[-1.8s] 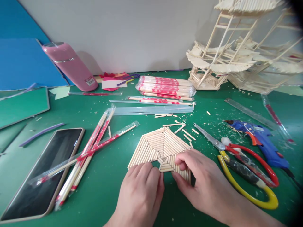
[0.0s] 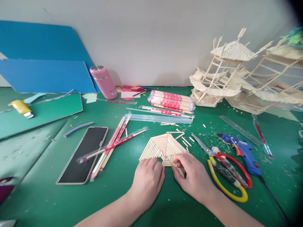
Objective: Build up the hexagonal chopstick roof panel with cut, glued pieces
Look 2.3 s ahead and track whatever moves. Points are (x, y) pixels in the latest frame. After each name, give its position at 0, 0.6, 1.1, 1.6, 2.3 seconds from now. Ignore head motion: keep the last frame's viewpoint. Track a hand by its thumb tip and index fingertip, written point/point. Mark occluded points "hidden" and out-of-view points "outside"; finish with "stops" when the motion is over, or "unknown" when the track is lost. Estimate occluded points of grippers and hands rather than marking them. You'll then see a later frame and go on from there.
left hand: (162, 167)/(160, 175) (162, 167)/(160, 175) (162, 168)/(161, 175) (149, 154)/(151, 156) (145, 153)/(147, 146)
right hand: (176, 166)/(175, 166) (178, 166)/(176, 165) (186, 160)/(186, 157) (204, 143)/(205, 137) (174, 132)/(173, 128)

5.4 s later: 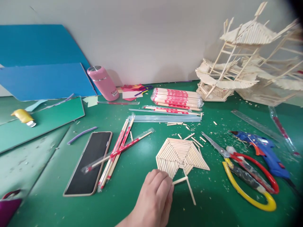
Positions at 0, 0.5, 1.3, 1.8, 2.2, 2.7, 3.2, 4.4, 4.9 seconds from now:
long cut chopstick piece: (178, 181) (175, 179) (173, 176) (189, 202) (208, 185) (181, 175) (179, 177) (196, 204) (196, 204)
left hand: (170, 189)/(177, 188) (167, 189)/(172, 193) (166, 187)/(172, 188) (179, 207)/(187, 204) (174, 201)/(182, 194) (171, 175)/(175, 175) (172, 176)/(179, 176) (177, 196)/(180, 196) (177, 196)/(180, 198)

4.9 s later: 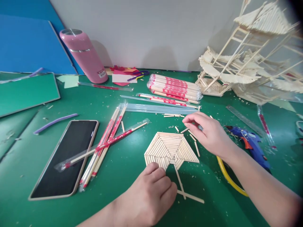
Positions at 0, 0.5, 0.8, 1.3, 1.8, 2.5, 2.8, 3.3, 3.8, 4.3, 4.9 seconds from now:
short chopstick piece: (184, 121) (176, 166) (175, 166) (171, 166) (172, 167) (174, 163) (177, 163) (175, 164) hidden hidden hidden
left hand: (174, 193)/(175, 193) (175, 196)/(174, 196) (176, 196)/(174, 197) (172, 193)/(170, 195) (169, 170)/(170, 174) (172, 166)/(172, 172) (169, 165)/(171, 172) (171, 165)/(174, 169) (170, 165)/(174, 170) (166, 164)/(172, 166) (162, 159)/(168, 159)
right hand: (188, 124)/(184, 124) (183, 170)/(177, 168) (182, 171)/(175, 168) (178, 168)/(173, 166) (178, 168)/(173, 167) (180, 168)/(172, 164) (186, 170)/(178, 164) (183, 173)/(173, 165) (201, 144)/(195, 138) (183, 117)/(179, 118) (179, 116)/(178, 119)

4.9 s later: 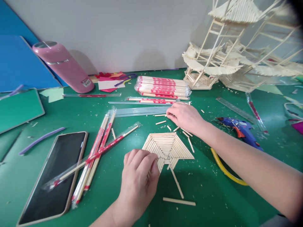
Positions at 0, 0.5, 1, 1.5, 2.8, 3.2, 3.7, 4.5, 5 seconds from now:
hexagonal chopstick roof panel: (166, 152) (166, 152) (166, 152) (166, 152) (166, 152) (166, 152) (166, 152) (164, 144) (164, 143)
short chopstick piece: (192, 129) (192, 129) (192, 129) (190, 130) (179, 149) (185, 153) (185, 159) (177, 159) (178, 160)
left hand: (155, 161)/(161, 161) (164, 170)/(168, 173) (159, 167)/(166, 170) (157, 166)/(163, 167) (165, 169)/(167, 176) (165, 174)/(169, 172) (172, 190)/(171, 194) (164, 161)/(166, 165) (158, 162)/(158, 171)
right hand: (170, 115)/(170, 118) (191, 124)/(190, 128) (201, 124)/(200, 128) (196, 129)/(194, 133) (186, 154)/(180, 154) (191, 157)/(186, 159) (190, 164)/(186, 165) (181, 161)/(174, 161) (183, 161)/(176, 161)

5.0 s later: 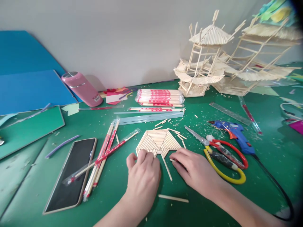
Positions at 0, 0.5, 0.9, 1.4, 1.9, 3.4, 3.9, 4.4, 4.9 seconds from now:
hexagonal chopstick roof panel: (160, 145) (158, 146) (158, 146) (161, 158) (160, 157) (160, 154) stops
short chopstick piece: (172, 160) (171, 158) (167, 164) (163, 169) (162, 168) (165, 164) (162, 164) stops
left hand: (154, 162)/(155, 170) (129, 163)/(128, 163) (155, 143)/(159, 135) (156, 156)/(160, 148) (156, 157)/(159, 150) (159, 168)/(165, 167) (156, 166)/(163, 164) (159, 165)/(166, 167) (156, 165)/(162, 164)
right hand: (176, 161)/(170, 161) (175, 159)/(170, 160) (173, 166)/(165, 165) (169, 170)/(166, 172) (168, 170)/(165, 171) (170, 168)/(167, 167) stops

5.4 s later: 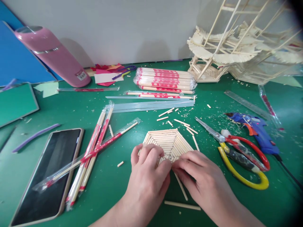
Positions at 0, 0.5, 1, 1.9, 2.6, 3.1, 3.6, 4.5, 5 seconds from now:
red and yellow scissors: (233, 148) (233, 148) (233, 148) (232, 147) (250, 153) (208, 183) (206, 185) (206, 193) (207, 197)
short chopstick piece: (171, 165) (173, 166) (172, 165) (171, 165) (183, 178) (172, 185) (175, 190) (174, 192) (178, 197)
left hand: (165, 166)/(171, 169) (169, 167)/(173, 169) (169, 167)/(172, 169) (171, 168)/(173, 169) (186, 178)/(183, 184) (176, 192)/(174, 187) (181, 197)/(175, 191) (177, 199)/(184, 218) (180, 205)/(188, 224)
right hand: (178, 166)/(173, 170) (183, 168)/(176, 167) (181, 167)/(175, 170) (249, 161)/(248, 150) (243, 169)/(242, 150) (224, 209)/(217, 170) (221, 217)/(213, 172) unknown

